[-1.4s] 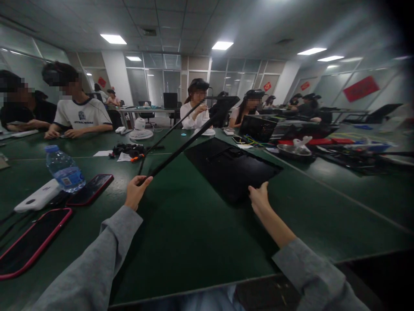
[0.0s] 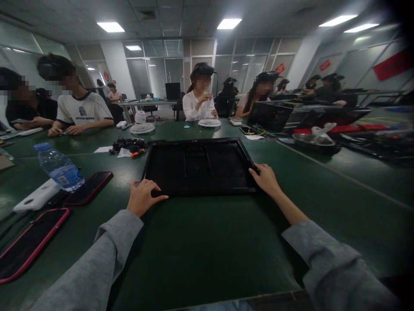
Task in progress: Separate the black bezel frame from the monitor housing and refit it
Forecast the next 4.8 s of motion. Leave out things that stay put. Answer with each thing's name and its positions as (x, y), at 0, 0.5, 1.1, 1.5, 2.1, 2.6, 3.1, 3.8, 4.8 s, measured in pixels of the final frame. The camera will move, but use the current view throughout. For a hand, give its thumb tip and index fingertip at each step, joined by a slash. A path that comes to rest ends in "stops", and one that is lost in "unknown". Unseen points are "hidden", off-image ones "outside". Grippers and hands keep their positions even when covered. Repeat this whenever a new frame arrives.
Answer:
black rectangular bezel frame: (199, 165) (198, 166) (197, 166) (197, 166) (197, 167) (198, 166) (198, 167) (201, 172) (223, 163)
black monitor back housing: (199, 167) (198, 167) (197, 167) (197, 167) (197, 168) (198, 167) (198, 168) (201, 173) (224, 164)
left hand: (166, 196)/(159, 192) (146, 179)/(141, 174) (145, 180)/(143, 178) (145, 181)/(142, 178) (148, 180)/(143, 178) (147, 180)/(145, 179) (147, 181)/(144, 181) (146, 178)/(141, 190) (139, 178)/(141, 183)
right hand: (250, 169)/(250, 165) (250, 169)/(248, 164) (251, 168)/(249, 164) (251, 169)/(249, 164) (252, 169)/(252, 164) (253, 169)/(251, 164) (253, 169)/(253, 164) (252, 168)/(251, 163) (266, 166)/(266, 156)

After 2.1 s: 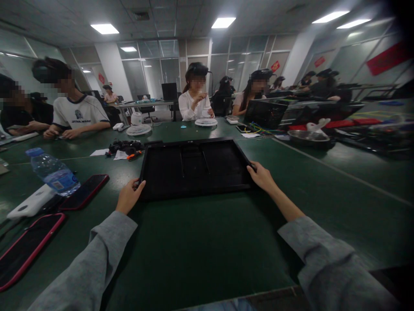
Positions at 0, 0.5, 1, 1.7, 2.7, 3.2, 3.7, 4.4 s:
black rectangular bezel frame: (193, 167) (194, 166) (195, 168) (197, 172) (220, 163) hidden hidden (212, 142)
black monitor back housing: (193, 168) (194, 167) (195, 168) (197, 173) (220, 164) hidden hidden (282, 154)
left hand: (144, 182)/(139, 180) (143, 182)/(141, 181) (143, 183)/(140, 183) (142, 180)/(137, 192) (135, 181)/(137, 185) (135, 181)/(138, 185) (135, 181)/(137, 185) (138, 177)/(134, 171)
right hand: (248, 167)/(248, 162) (249, 167)/(247, 163) (249, 167)/(249, 163) (248, 166)/(247, 162) (262, 164)/(261, 154) unknown

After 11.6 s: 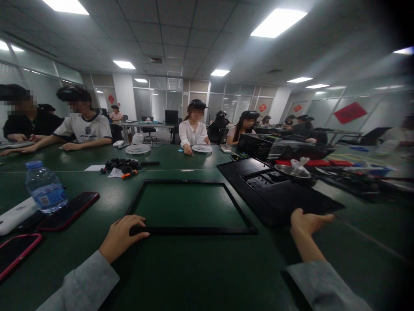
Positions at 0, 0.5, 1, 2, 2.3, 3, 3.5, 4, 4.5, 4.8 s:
black rectangular bezel frame: (188, 205) (187, 190) (188, 179) (193, 185) (194, 189) (192, 193) stops
black monitor back housing: hidden hidden (242, 195) (193, 193) stops
left hand: (147, 233)/(145, 227) (145, 223)/(142, 221) (142, 217)/(139, 215) (150, 215)/(145, 210) (155, 222)/(150, 216) (158, 224)/(155, 221) (138, 203)/(137, 202) (139, 206)/(139, 203) stops

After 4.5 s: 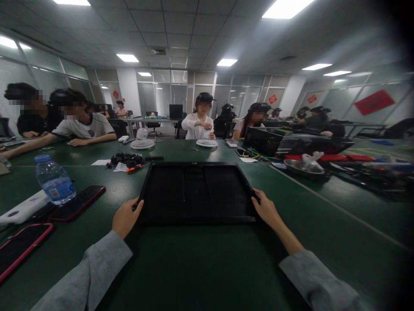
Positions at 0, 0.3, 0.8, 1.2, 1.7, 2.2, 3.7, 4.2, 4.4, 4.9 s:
black rectangular bezel frame: (195, 190) (196, 190) (196, 190) (196, 190) (195, 190) (194, 191) (244, 183) (271, 178) (283, 175) (223, 165)
black monitor back housing: (195, 191) (196, 191) (195, 191) (195, 191) (195, 191) (194, 192) (245, 185) (269, 184) (280, 184) (282, 182)
left hand: (142, 200)/(141, 198) (142, 201)/(141, 198) (142, 201)/(140, 198) (141, 200)/(138, 194) (162, 214)/(160, 196) (156, 207)/(156, 199) (137, 197)/(136, 193) (137, 197)/(138, 193) (137, 197)/(138, 193) (136, 195)/(134, 190)
right hand: (253, 197)/(251, 189) (252, 197)/(250, 190) (250, 196)/(251, 189) (253, 194)/(253, 189) (233, 196)/(235, 185) (245, 192)/(242, 186) (282, 197)/(295, 188) unknown

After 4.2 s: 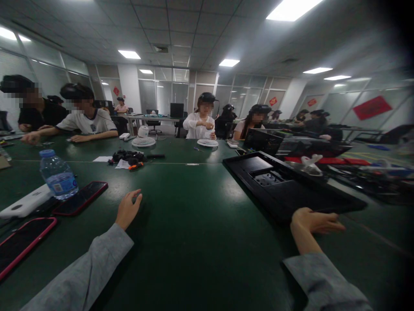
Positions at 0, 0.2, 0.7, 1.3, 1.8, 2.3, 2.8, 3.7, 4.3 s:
black rectangular bezel frame: (271, 178) (284, 176) (226, 164) (198, 175) (193, 191) (194, 194) (194, 197) (193, 198) (194, 193)
black monitor back housing: (269, 185) (280, 185) stops

